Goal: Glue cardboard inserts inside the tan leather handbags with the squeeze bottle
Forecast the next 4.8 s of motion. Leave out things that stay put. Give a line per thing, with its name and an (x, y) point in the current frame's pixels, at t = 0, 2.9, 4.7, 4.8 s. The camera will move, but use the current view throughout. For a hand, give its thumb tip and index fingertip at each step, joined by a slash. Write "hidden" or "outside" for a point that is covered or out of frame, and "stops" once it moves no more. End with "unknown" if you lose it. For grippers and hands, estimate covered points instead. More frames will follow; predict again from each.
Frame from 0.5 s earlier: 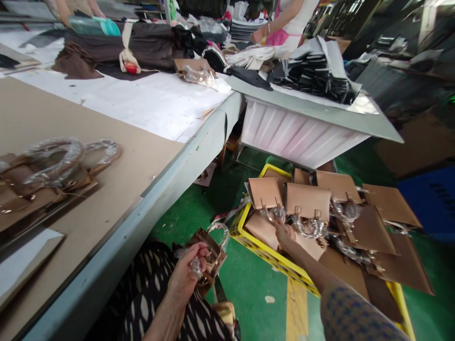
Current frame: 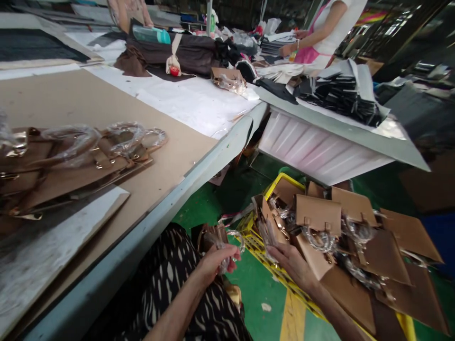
bunch of tan handbags: (212, 242) (210, 229) (213, 234) (216, 233)
small tan leather handbag: (318, 215) (279, 220) (243, 222) (236, 208)
left hand: (236, 246)/(238, 251) (224, 240)/(226, 245) (210, 237)/(211, 244) (207, 234)/(208, 238)
right hand: (267, 250)/(271, 262) (285, 235)/(288, 247) (282, 250)/(281, 248) (291, 254)/(292, 254)

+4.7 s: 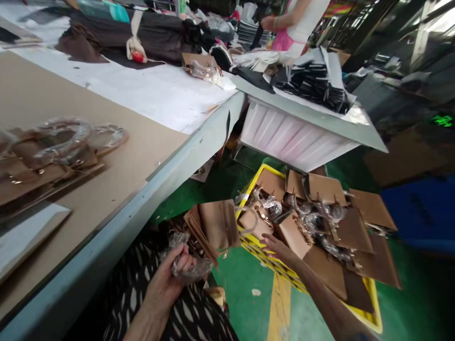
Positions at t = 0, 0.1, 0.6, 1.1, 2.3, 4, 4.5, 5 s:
bunch of tan handbags: (186, 241) (191, 239) (201, 239) (187, 238) (186, 249) (189, 238) (195, 227) (203, 227)
small tan leather handbag: (217, 224) (209, 210) (208, 203) (221, 227) hidden (210, 215) (213, 212) (219, 211)
small tan leather handbag: (294, 234) (294, 234) (296, 229) (300, 246) (201, 323) (230, 271) (237, 250) (243, 249)
left hand: (184, 245)/(184, 253) (181, 242)/(182, 245) (187, 238)/(187, 239) (195, 251)/(195, 247) (188, 246)/(189, 246) (181, 240)/(183, 247) (190, 236)/(191, 242) (192, 237)/(194, 242)
right hand: (263, 241)/(263, 239) (272, 244)/(273, 243) (273, 231)/(273, 225) (292, 247)/(297, 248) outside/(219, 337) unknown

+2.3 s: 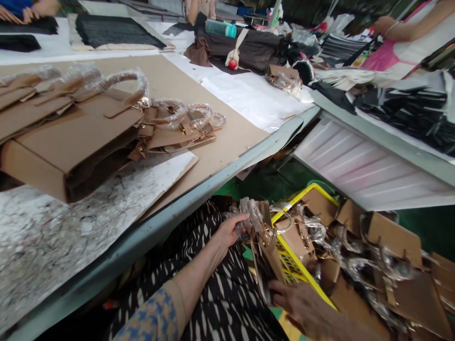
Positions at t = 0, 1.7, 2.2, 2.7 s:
bunch of tan handbags: (245, 218) (249, 210) (252, 206) (257, 209)
small tan leather handbag: (269, 260) (291, 243) (294, 234) (297, 238)

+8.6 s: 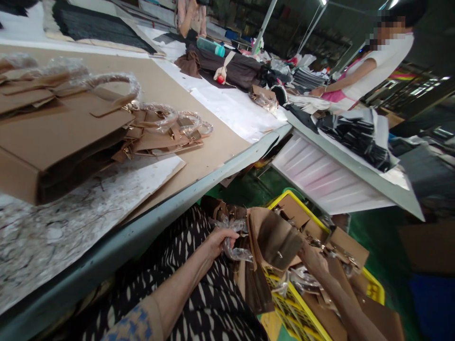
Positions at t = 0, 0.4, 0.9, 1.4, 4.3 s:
small tan leather handbag: (277, 239) (262, 222) (267, 228) (267, 230) outside
large tan leather handbag: (25, 101) (25, 101) (25, 101) (25, 101) (67, 120)
left hand: (238, 237)/(235, 242) (240, 235)/(238, 240) (237, 224)/(241, 228) (249, 248)/(242, 234) outside
right hand: (297, 246)/(298, 241) (263, 246)/(258, 240) (225, 247)/(228, 230) (231, 231)/(230, 231) unknown

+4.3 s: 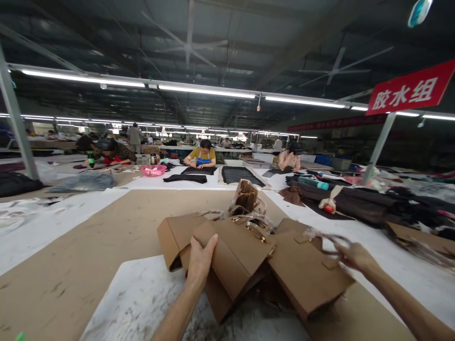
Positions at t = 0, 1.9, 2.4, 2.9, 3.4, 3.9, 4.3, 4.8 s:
small tan leather handbag: (245, 198) (243, 165) (200, 190) (114, 271) (137, 304) (148, 294) (153, 304) (105, 284)

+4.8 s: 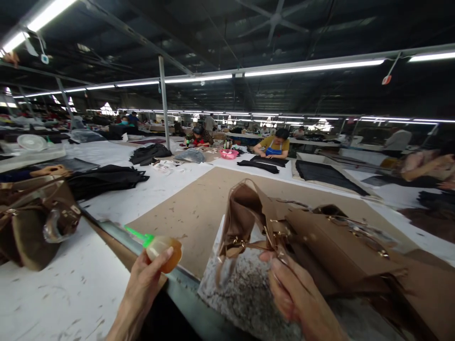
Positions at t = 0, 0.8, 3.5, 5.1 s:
squeeze glue bottle with green nozzle: (163, 252) (162, 256) (407, 326) hidden
small tan leather handbag: (252, 220) (227, 245) (282, 288) hidden
left hand: (172, 248)/(168, 240) (172, 254)/(168, 240) (307, 276)/(279, 275) unknown
right hand: (274, 260)/(263, 260) (244, 302)/(239, 287) (421, 322)/(376, 290) unknown

